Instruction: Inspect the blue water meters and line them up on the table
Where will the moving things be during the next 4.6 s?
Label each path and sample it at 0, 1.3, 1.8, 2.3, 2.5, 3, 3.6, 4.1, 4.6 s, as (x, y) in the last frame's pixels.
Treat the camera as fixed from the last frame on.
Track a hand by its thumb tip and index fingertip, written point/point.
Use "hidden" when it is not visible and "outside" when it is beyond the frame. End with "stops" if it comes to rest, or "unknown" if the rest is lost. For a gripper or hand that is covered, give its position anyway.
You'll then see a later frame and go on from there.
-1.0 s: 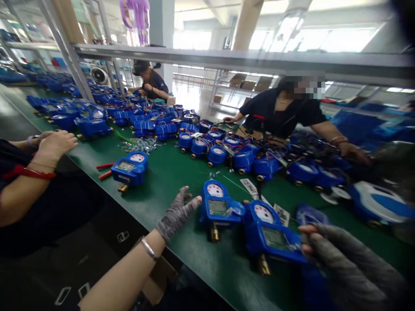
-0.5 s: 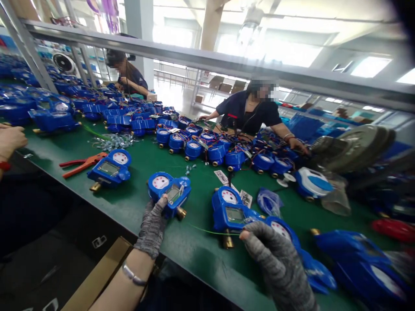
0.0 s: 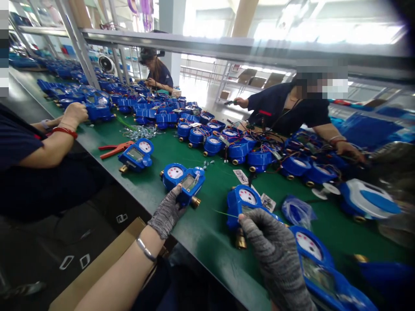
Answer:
thin green sealing wire: (227, 214) (200, 207) (198, 204) (195, 201) (198, 197) (195, 197) (194, 199) (194, 204) (180, 209)
left hand: (179, 185)/(181, 184) (164, 194)/(168, 191) unknown
right hand: (240, 217)/(242, 222) (211, 204)/(214, 212) unknown

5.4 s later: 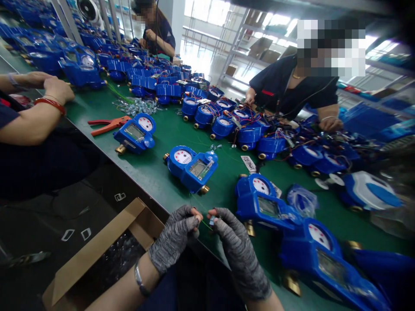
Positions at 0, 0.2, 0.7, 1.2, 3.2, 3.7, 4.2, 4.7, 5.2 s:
thin green sealing wire: (205, 224) (205, 219) (205, 215) (204, 214) hidden hidden hidden hidden hidden
small gray seal: (213, 221) (215, 221) (215, 219) (213, 218) hidden hidden (192, 200) (192, 196) (192, 196)
right hand: (215, 219)/(211, 216) (213, 222)/(213, 217) (211, 223)/(214, 216) (209, 224)/(212, 216) (191, 206)/(196, 213) (189, 208)/(197, 214) (188, 212)/(190, 222) (189, 204)/(187, 209) (189, 201)/(186, 207)

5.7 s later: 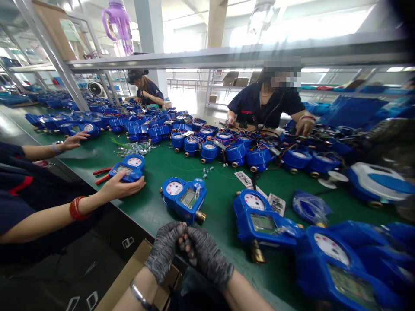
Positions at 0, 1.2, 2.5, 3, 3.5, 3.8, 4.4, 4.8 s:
blue water meter: (183, 197) (163, 192) (178, 198) (182, 195) (169, 194) stops
thin green sealing wire: hidden hidden hidden hidden (199, 223) (193, 221) (186, 219) (180, 220)
left hand: (188, 224)/(185, 236) (151, 192)/(149, 186) (197, 276)/(205, 269) (181, 197)/(170, 184) (157, 188)/(164, 187) (159, 188)/(166, 186) (159, 188)/(162, 187) (178, 231)/(174, 220)
right hand: (186, 227)/(182, 238) (201, 179)/(204, 171) (208, 274)/(198, 251) unknown

